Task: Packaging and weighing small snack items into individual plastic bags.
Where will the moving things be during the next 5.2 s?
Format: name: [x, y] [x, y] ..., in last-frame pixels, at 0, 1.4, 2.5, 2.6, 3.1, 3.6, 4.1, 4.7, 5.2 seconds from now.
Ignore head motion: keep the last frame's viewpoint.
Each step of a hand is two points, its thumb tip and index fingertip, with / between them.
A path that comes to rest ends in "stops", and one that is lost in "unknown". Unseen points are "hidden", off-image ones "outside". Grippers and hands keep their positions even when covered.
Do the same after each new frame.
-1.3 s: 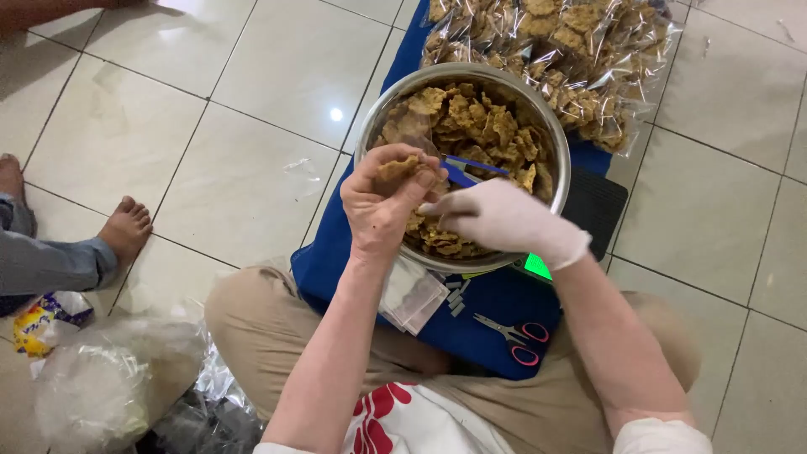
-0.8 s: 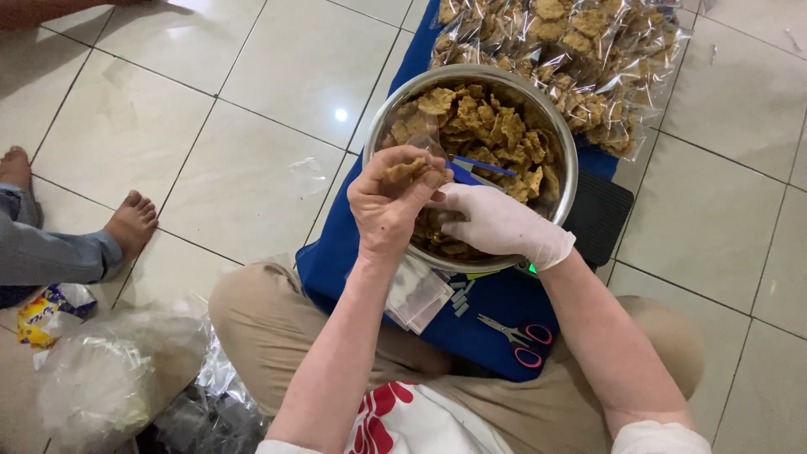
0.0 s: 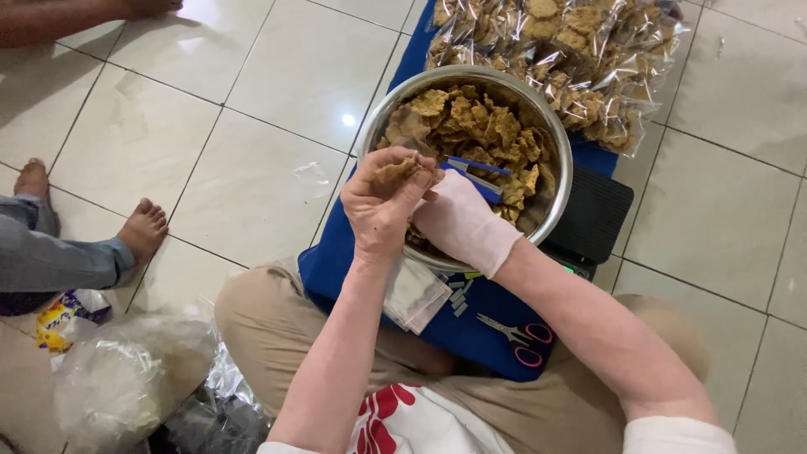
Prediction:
small clear plastic snack bag: [400, 165] [463, 186] [457, 192] [456, 190] [452, 184] [448, 196] [423, 168] [416, 175] [412, 176]
large golden snack chip: hidden [515, 152] [466, 190] [462, 186] [456, 185] [450, 194] hidden hidden hidden
left hand: [426, 174]/[412, 155] [464, 210]/[468, 189] [469, 227]/[478, 180] [474, 217]/[476, 181] [471, 209]/[464, 173] [475, 219]/[478, 180] [445, 187]/[425, 144] [441, 187]/[419, 153] [433, 184]/[414, 150]
right hand: [418, 210]/[434, 214] [543, 152]/[542, 126] [491, 193]/[470, 157] [486, 185]/[472, 153] [479, 187]/[469, 183] [477, 200]/[466, 203] [526, 140]/[518, 115] [450, 239]/[457, 231] [470, 211]/[460, 196]

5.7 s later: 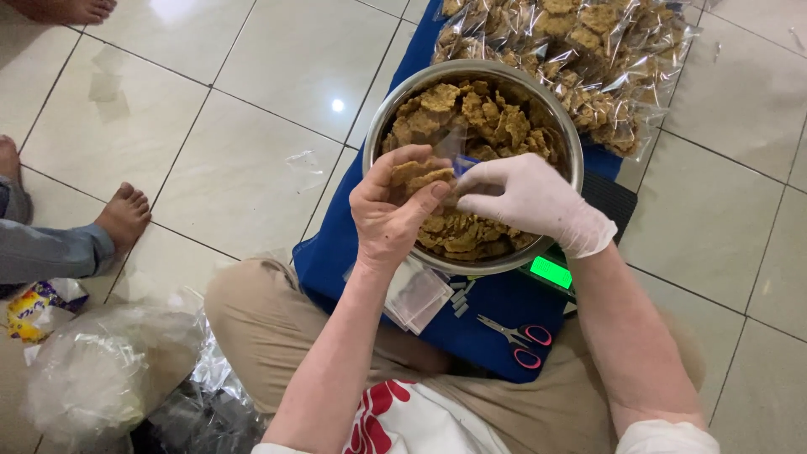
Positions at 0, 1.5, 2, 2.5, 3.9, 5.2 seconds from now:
small clear plastic snack bag: [424, 173] [460, 191] [475, 202] [475, 202] [474, 226] [621, 201]
golden snack chip: hidden [547, 149] [515, 195] hidden hidden hidden
left hand: [445, 182]/[427, 148] [475, 216]/[473, 169] [478, 230]/[485, 186] [479, 234]/[486, 195] [497, 230]/[508, 207] [486, 224]/[490, 200]
right hand: [468, 208]/[456, 196] [558, 169]/[553, 143] [537, 195]/[505, 169] [547, 205]/[537, 172] [498, 218]/[485, 218] [664, 220]/[672, 210]

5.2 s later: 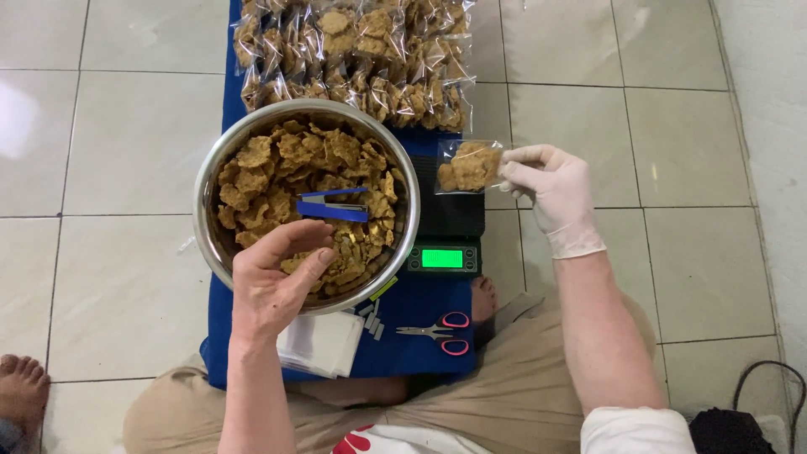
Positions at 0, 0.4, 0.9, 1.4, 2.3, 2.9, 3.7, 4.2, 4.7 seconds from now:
small clear plastic snack bag: [469, 168] [455, 185] [458, 184] [458, 184] [458, 184] [479, 180] [339, 248] [337, 238] [325, 226]
left hand: [333, 251]/[327, 227] [332, 248]/[327, 225] [334, 246]/[326, 223] [333, 247]/[326, 226] [336, 246]/[328, 224] [334, 246]/[328, 224] [344, 273]/[340, 237] [341, 258]/[334, 228] [331, 250]/[319, 219]
right hand: [508, 169]/[513, 157] [493, 182]/[490, 178] [540, 171]/[540, 176] [536, 178]/[538, 180] [507, 176]/[525, 156] [512, 170]/[509, 127] [340, 243]/[276, 214] [354, 221]/[343, 210] [354, 220]/[330, 210]

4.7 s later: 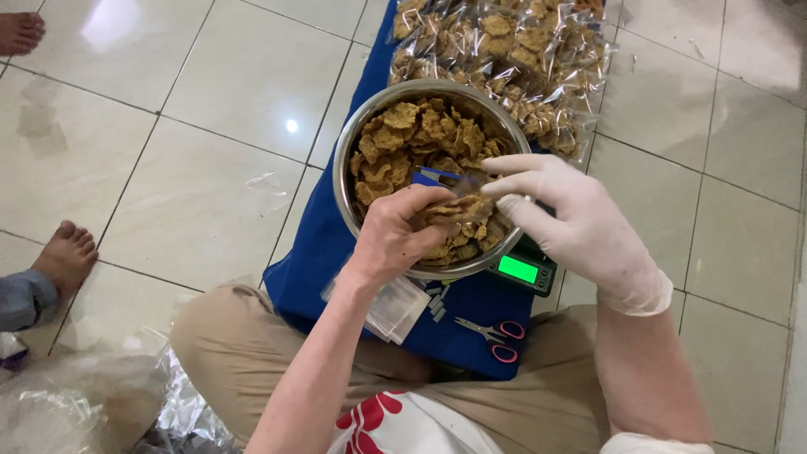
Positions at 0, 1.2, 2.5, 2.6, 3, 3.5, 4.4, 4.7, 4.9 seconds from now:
small clear plastic snack bag: [459, 208] [469, 217] [425, 184] [426, 183] [428, 184] [432, 193] [428, 208] [430, 219] [438, 225]
small golden snack chip: hidden hidden hidden hidden hidden [502, 150] [439, 196] hidden hidden
left hand: [453, 232]/[457, 199] [463, 234]/[464, 206] [434, 208]/[419, 176] [435, 207]/[419, 174] [434, 207]/[420, 177] [438, 221]/[431, 183] [448, 229]/[441, 193] [452, 225]/[443, 180] [448, 206]/[445, 190]
right hand: [512, 211]/[489, 195] [509, 208]/[502, 213] [427, 221]/[434, 218] [425, 222]/[434, 218] [424, 234]/[441, 224] [513, 160]/[509, 144] [447, 211]/[443, 177] [449, 214]/[447, 194] [453, 211]/[449, 190]

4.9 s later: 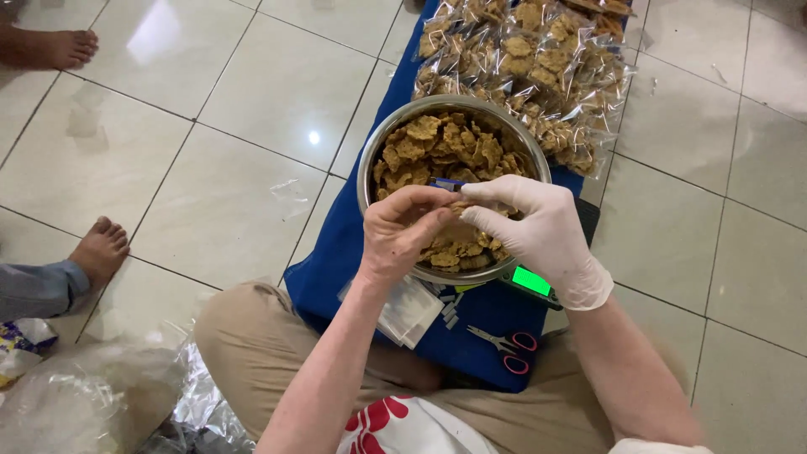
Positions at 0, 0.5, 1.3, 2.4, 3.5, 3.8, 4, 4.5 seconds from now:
small clear plastic snack bag: [449, 230] [458, 230] [462, 219] [463, 226] [456, 241] stops
left hand: [459, 211]/[457, 196] [456, 208]/[460, 194] [477, 240]/[473, 207] [470, 244]/[473, 201] [453, 200]/[453, 194] [450, 197]/[452, 195] stops
right hand: [464, 216]/[461, 196] [469, 208]/[468, 194] [483, 214]/[483, 195] [486, 218]/[492, 216] [468, 212]/[473, 200] [474, 217]/[480, 201] [474, 216]/[479, 199] [480, 222]/[477, 200]

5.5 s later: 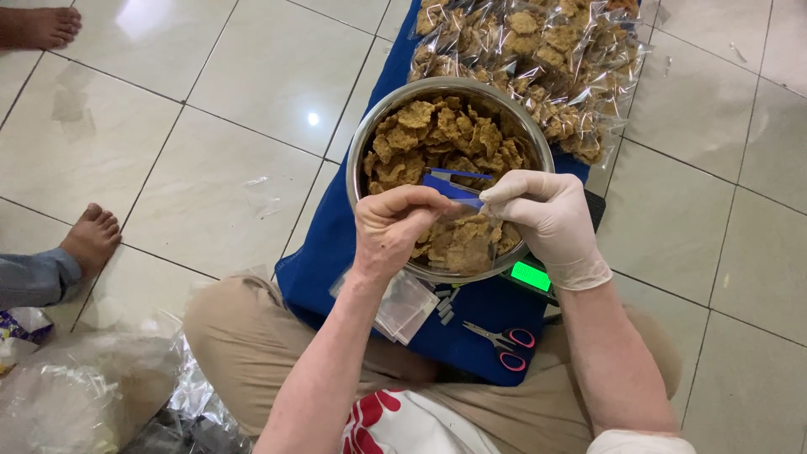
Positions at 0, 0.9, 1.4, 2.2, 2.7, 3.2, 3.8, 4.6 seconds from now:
small clear plastic snack bag: [465, 238] [466, 240] [468, 235] [464, 233] [466, 233] [462, 232] [466, 233] [430, 205]
left hand: [435, 203]/[446, 201] [443, 207]/[452, 189] [440, 195]/[449, 187] [435, 206]/[450, 206] [434, 207]/[452, 209] [441, 200]/[455, 192] [449, 206]/[457, 204] [405, 177]/[414, 183]
right hand: [487, 212]/[487, 197] [482, 220]/[478, 200] [483, 204]/[480, 187] [491, 212]/[484, 204] [483, 209]/[486, 200] [488, 212]/[479, 204] [484, 204]/[481, 190] [456, 216]/[464, 168]

